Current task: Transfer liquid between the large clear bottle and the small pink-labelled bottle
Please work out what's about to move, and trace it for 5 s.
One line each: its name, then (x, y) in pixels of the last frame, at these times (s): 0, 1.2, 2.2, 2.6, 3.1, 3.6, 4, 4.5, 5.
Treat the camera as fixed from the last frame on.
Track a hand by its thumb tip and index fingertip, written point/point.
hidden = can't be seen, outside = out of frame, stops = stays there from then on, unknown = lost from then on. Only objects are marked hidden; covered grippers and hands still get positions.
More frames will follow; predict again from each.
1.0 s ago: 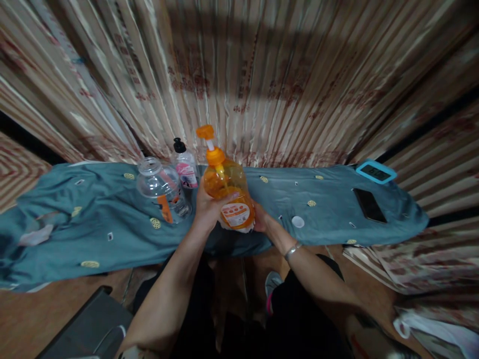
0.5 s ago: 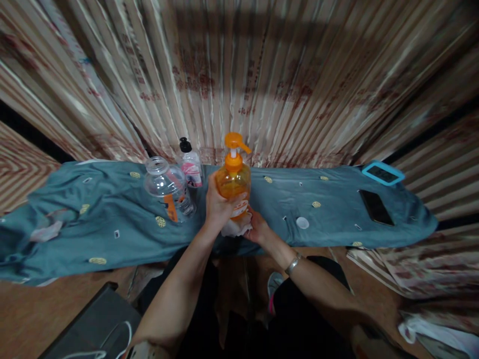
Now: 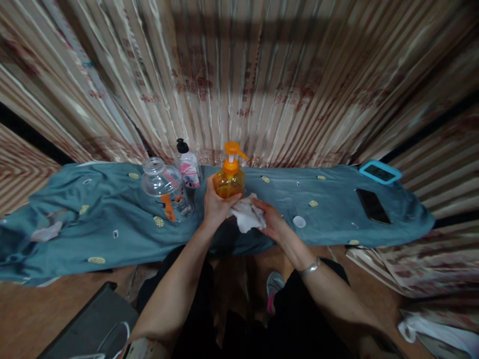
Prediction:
orange pump bottle: (230, 182) (231, 176) (284, 174) (289, 170) (293, 166) stops
white tissue: (248, 214) (235, 227) stops
left hand: (241, 196)/(221, 176) (245, 183)/(220, 169) (264, 204)/(245, 178) (262, 208)/(247, 183) (256, 209)/(243, 186) (251, 210)/(241, 188) (247, 209)/(239, 188) (238, 199)/(222, 179) (232, 197)/(223, 181)
right hand: (249, 196)/(244, 199) (223, 207)/(250, 176) (273, 185)/(286, 179) (282, 180)/(292, 177) (283, 177)/(293, 173) (284, 181)/(295, 177) (286, 183)/(300, 178) (280, 190)/(297, 171) (234, 221)/(236, 212)

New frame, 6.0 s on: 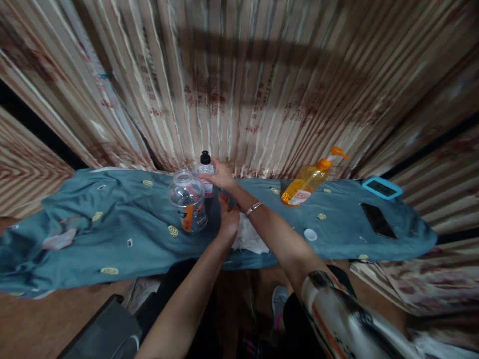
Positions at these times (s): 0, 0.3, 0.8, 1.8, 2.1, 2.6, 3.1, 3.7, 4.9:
small pink-labelled bottle: (206, 178) (239, 178) (257, 204) (266, 211) (266, 212) (267, 212) (267, 212) (267, 212) hidden
black bottle cap: (205, 158) (253, 158) (264, 181) (286, 192) (287, 193) (287, 192) (287, 193) stops
left hand: (238, 203)/(223, 184) (258, 209)/(238, 183) (265, 218)/(246, 189) (272, 229)/(257, 201) stops
right hand: (196, 169)/(202, 161) (234, 175)/(245, 163) (247, 200)/(255, 183) (266, 194)/(266, 197) (267, 195)/(271, 187) (276, 190)/(275, 188) (275, 192)/(274, 191) stops

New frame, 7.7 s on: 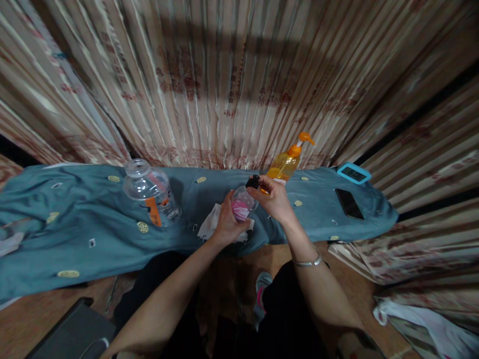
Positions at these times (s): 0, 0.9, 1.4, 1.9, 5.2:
black bottle cap: (253, 182) (254, 181) (255, 181) (267, 175) (271, 210)
right hand: (244, 188)/(247, 181) (244, 188)/(247, 182) (246, 187)/(250, 181) (262, 176)/(265, 175) (154, 210)/(164, 204)

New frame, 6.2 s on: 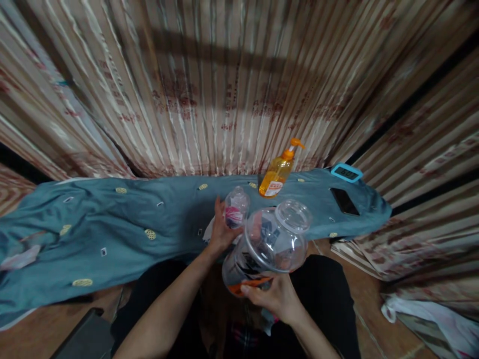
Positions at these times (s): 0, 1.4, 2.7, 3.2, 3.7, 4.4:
large clear bottle with orange label: (266, 249) (268, 266) (284, 201) (280, 211) (286, 212) (295, 213)
left hand: (250, 224)/(222, 194) (278, 278)/(257, 208) (248, 216)/(225, 193) (244, 216)/(223, 194) (245, 217)/(226, 194) (243, 218)/(229, 194)
right hand: (239, 288)/(240, 284) (295, 288)/(269, 282) (309, 211)/(292, 209) (306, 217)/(297, 216) unknown

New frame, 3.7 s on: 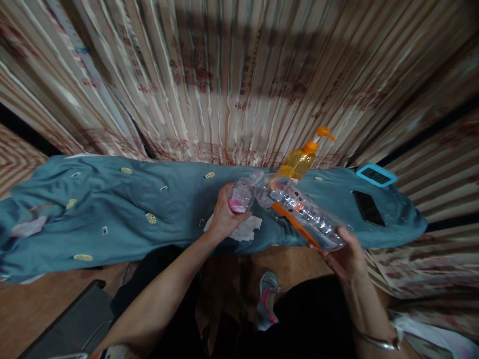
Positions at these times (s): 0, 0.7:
large clear bottle with orange label: (298, 213) (308, 216)

